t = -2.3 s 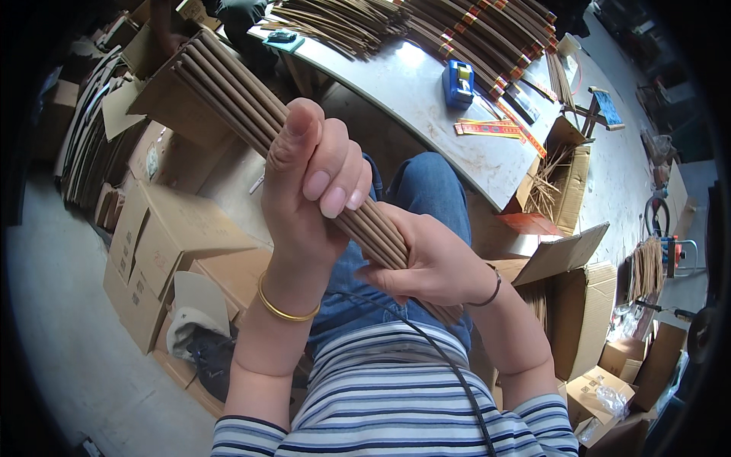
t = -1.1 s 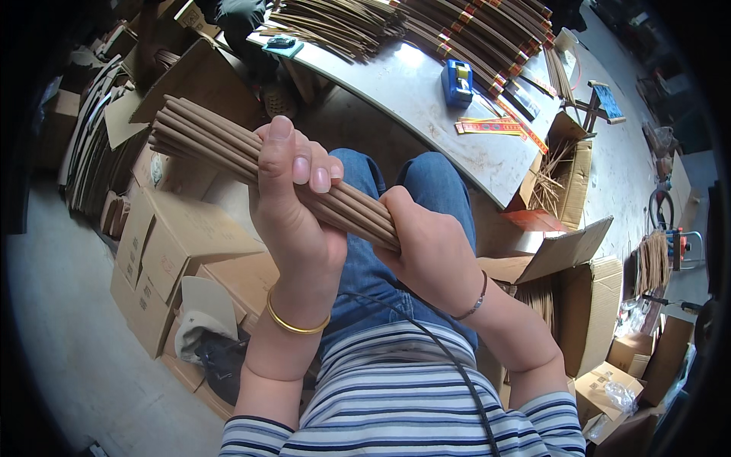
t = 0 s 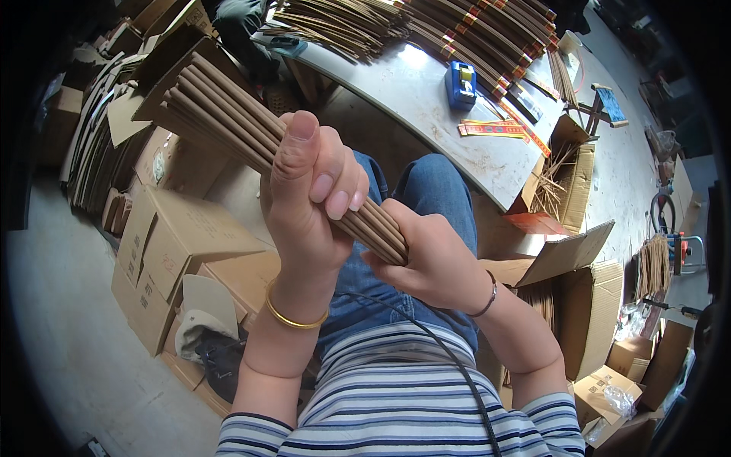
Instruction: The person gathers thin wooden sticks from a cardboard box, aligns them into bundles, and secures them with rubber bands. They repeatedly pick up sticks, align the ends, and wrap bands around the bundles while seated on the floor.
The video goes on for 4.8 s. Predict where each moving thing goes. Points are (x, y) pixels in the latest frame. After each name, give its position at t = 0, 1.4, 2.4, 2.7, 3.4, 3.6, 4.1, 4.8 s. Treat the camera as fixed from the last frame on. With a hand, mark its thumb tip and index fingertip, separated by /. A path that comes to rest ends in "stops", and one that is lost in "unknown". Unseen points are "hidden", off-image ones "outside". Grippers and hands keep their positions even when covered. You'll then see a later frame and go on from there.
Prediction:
bundle of thin wooden sticks: (311, 178) (340, 176) (349, 173) (345, 168) (355, 179) (360, 176) (375, 176) (348, 157)
left hand: (279, 119)/(302, 160) (298, 102)/(328, 145) (337, 86)/(351, 133) (350, 88)/(353, 126) (347, 102)/(353, 143) (347, 101)/(356, 137) (363, 113)/(364, 144) (292, 73)/(295, 107)
right hand: (362, 264)/(380, 240) (379, 291)/(383, 270) (378, 284)/(387, 267) (378, 256)/(394, 232) (377, 270)/(385, 255) (384, 266)/(393, 261) (396, 253)/(408, 249) (532, 278)/(529, 282)

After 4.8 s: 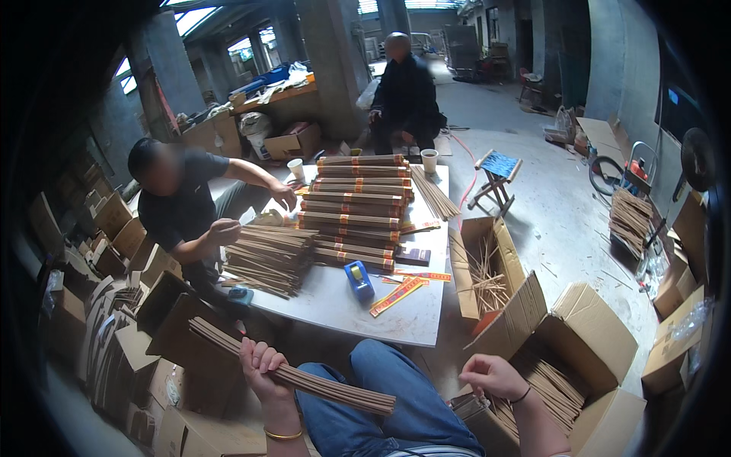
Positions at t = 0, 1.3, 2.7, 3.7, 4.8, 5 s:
bundle of thin wooden sticks: (288, 374) (318, 383) (288, 382) (304, 383) (329, 393) (333, 394)
left hand: (240, 339)/(249, 356) (286, 357)/(296, 373) (290, 367)/(296, 375) (284, 359)/(296, 372) (286, 341)/(289, 357) (291, 341)/(294, 357)
right hand: (462, 377)/(466, 379) (441, 401)/(442, 394) (359, 396)/(358, 392) (352, 421)/(357, 405) (526, 413)/(533, 411) (532, 409)/(537, 408)

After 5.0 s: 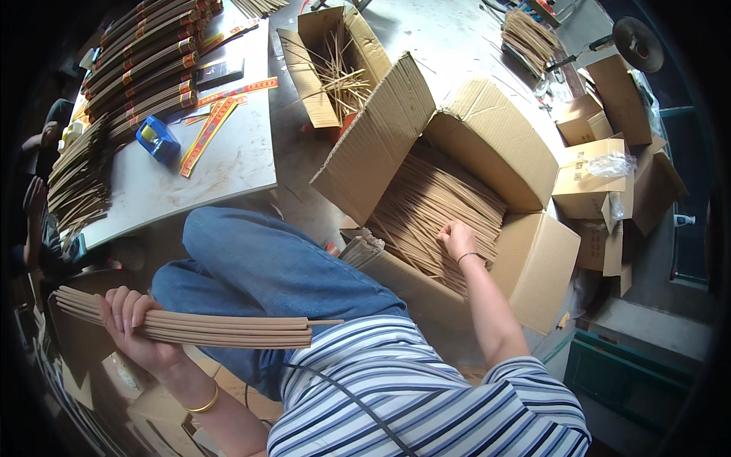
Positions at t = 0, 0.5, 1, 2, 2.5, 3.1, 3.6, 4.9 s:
bundle of thin wooden sticks: (180, 328) (174, 320) (134, 353) (140, 351) (130, 358) (46, 173) (67, 183) (62, 196)
left hand: (100, 297)/(114, 315) (100, 303)/(116, 316) (93, 348)/(112, 353) (103, 339)/(118, 343) (86, 356)/(102, 366) (34, 162)/(38, 169) (47, 179)/(54, 176) (46, 170)/(48, 183)
right hand: (442, 235)/(447, 233) (436, 189)/(439, 186) (257, 309)/(241, 304) (194, 377)/(201, 349) (209, 367)/(199, 344) (82, 211)/(79, 193) (95, 216)/(102, 208) (89, 217)/(89, 204)

